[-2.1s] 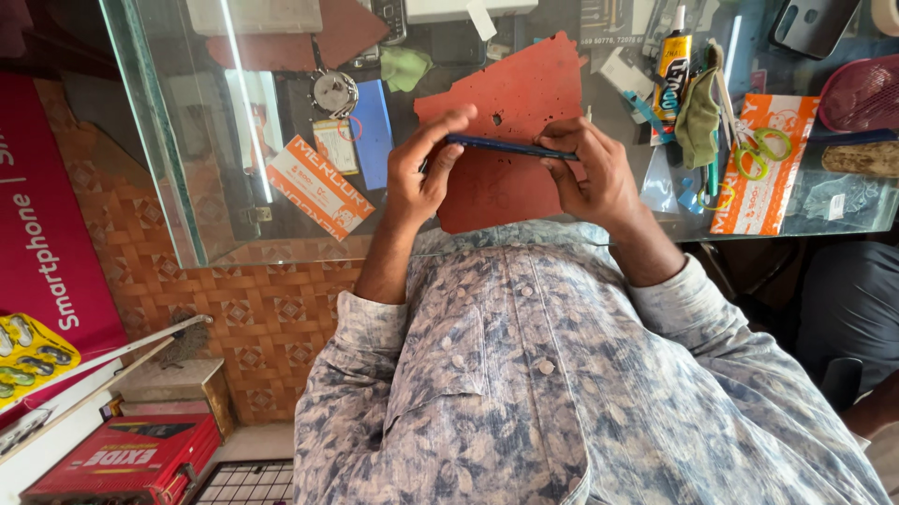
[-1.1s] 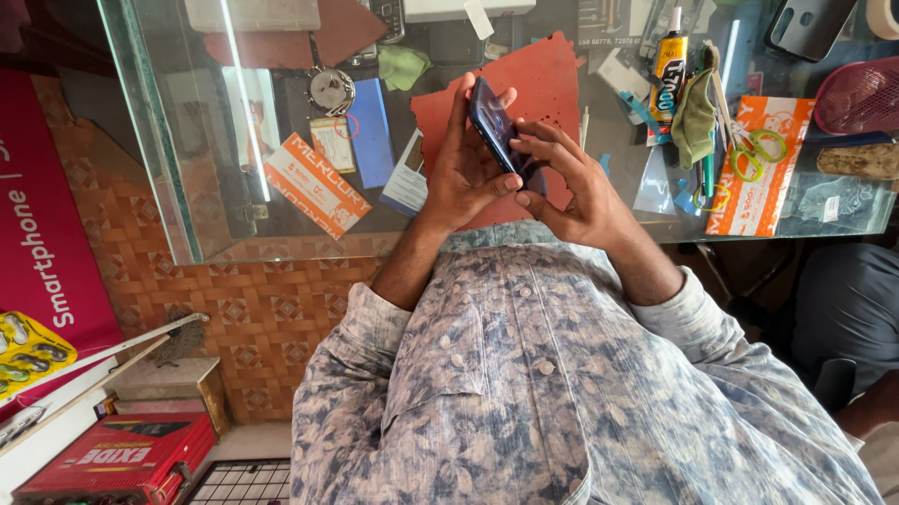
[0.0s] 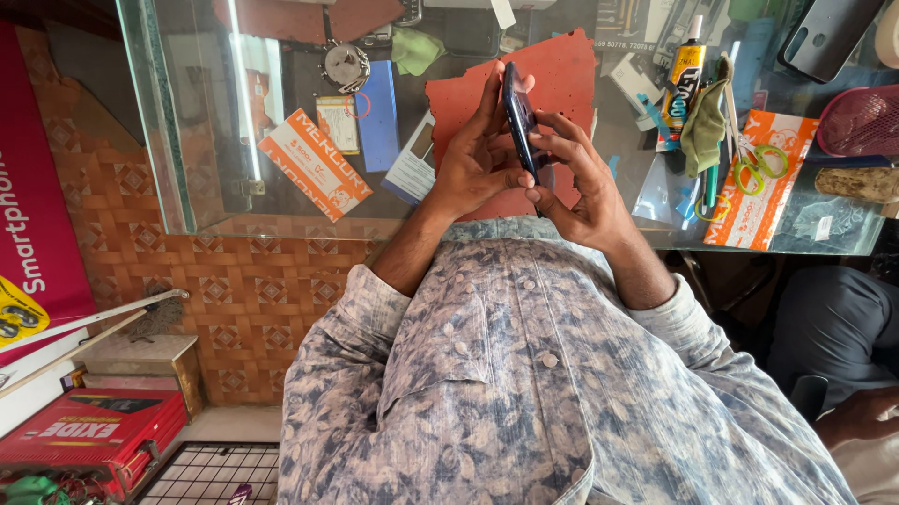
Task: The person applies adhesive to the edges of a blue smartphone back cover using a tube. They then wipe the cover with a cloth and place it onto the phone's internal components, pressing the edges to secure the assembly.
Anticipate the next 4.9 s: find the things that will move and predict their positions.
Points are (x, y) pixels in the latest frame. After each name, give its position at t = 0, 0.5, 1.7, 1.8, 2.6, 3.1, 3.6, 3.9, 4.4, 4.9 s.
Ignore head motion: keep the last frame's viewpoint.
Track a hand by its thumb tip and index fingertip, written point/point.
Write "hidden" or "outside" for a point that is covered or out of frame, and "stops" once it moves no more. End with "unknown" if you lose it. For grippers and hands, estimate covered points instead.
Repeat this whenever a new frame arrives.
blue smartphone: (521, 123) (532, 134) (531, 125) (534, 132) (542, 161) (513, 150) (508, 156) (515, 153) (527, 159) (537, 158)
left hand: (530, 184)/(489, 68) (537, 196)/(512, 82) (540, 166)/(507, 80) (520, 148)/(484, 76) (530, 170)/(537, 146) (482, 142)/(482, 121) (502, 164)/(503, 146) (493, 158)/(490, 145) (517, 168)/(523, 149) (522, 166)/(525, 152)
right hand: (524, 191)/(533, 136) (520, 215)/(548, 110) (538, 174)/(555, 98) (543, 163)/(551, 106) (558, 158)/(571, 149) (534, 163)/(543, 134) (538, 161)/(534, 153) (544, 168)/(545, 140) (551, 168)/(550, 147) (572, 171)/(575, 148)

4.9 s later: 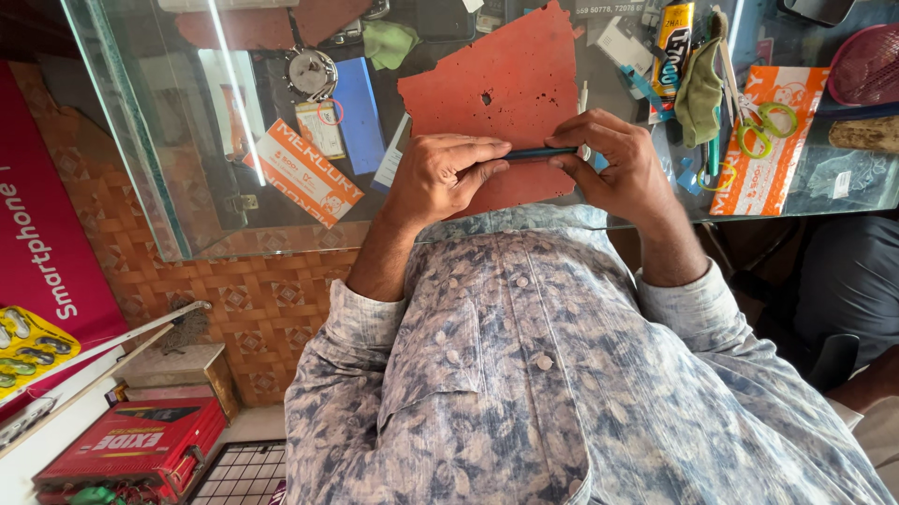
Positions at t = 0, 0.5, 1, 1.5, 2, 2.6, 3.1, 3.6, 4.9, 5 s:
blue smartphone: (517, 154) (517, 159) (523, 167) (519, 173) (505, 156) (509, 147) (519, 147) (534, 152) (480, 159) (480, 156)
left hand: (502, 165)/(504, 150) (521, 182)/(519, 150) (516, 178)/(512, 153) (530, 185)/(523, 163) (476, 168)/(471, 144) (492, 155)/(490, 135) (498, 160)/(498, 136) (525, 164)/(523, 148) (468, 168)/(451, 145) (441, 168)/(424, 143)
right hand: (556, 164)/(555, 140) (571, 162)/(578, 147) (557, 183)/(563, 154) (547, 179)/(555, 165) (531, 183)/(545, 141) (531, 153)/(533, 144) (560, 160)/(564, 132) (565, 177)/(576, 129) (517, 194)/(530, 131) (513, 181)/(526, 141)

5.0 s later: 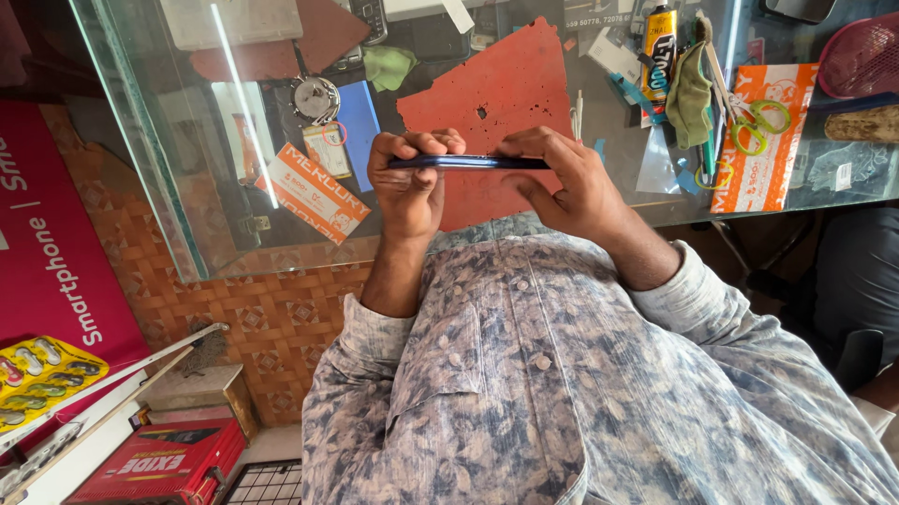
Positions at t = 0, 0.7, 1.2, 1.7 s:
blue smartphone: (469, 163) (500, 172) (515, 178) (516, 194)
left hand: (433, 176)/(415, 153) (486, 193)/(477, 177) (480, 203)/(471, 198) (498, 249)/(493, 242)
right hand: (503, 185)/(511, 145) (531, 180)/(528, 166) (530, 183)/(536, 195) (529, 228)/(530, 229)

